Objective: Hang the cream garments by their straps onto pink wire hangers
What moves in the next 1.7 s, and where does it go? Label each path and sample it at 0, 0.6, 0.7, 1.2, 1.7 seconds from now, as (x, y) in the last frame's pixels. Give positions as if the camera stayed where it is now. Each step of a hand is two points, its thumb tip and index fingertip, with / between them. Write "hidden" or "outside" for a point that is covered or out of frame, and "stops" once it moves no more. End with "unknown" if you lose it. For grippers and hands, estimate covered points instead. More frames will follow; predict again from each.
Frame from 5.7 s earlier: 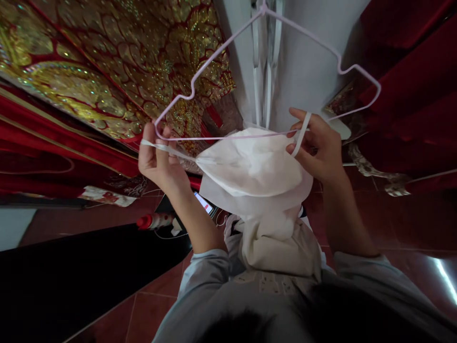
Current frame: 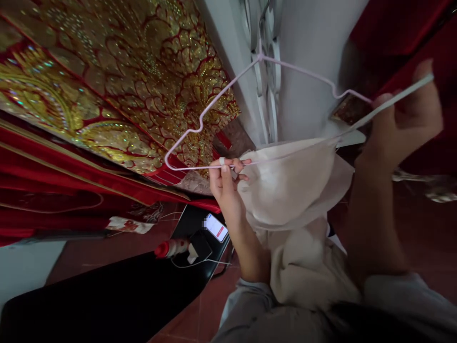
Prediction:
pink wire hanger: (266, 112) (274, 110) (268, 108) (263, 111) (279, 107)
cream strappy garment: (289, 188) (273, 197) (268, 193) (268, 195) (272, 195)
left hand: (227, 161)/(229, 165) (213, 169)/(215, 166) (197, 179)/(198, 169) (179, 173)/(174, 175) (215, 143)/(214, 149)
right hand: (374, 102)/(425, 63) (287, 170)/(289, 144) (285, 172)/(283, 146) (285, 173)/(284, 143) (295, 165)/(299, 133)

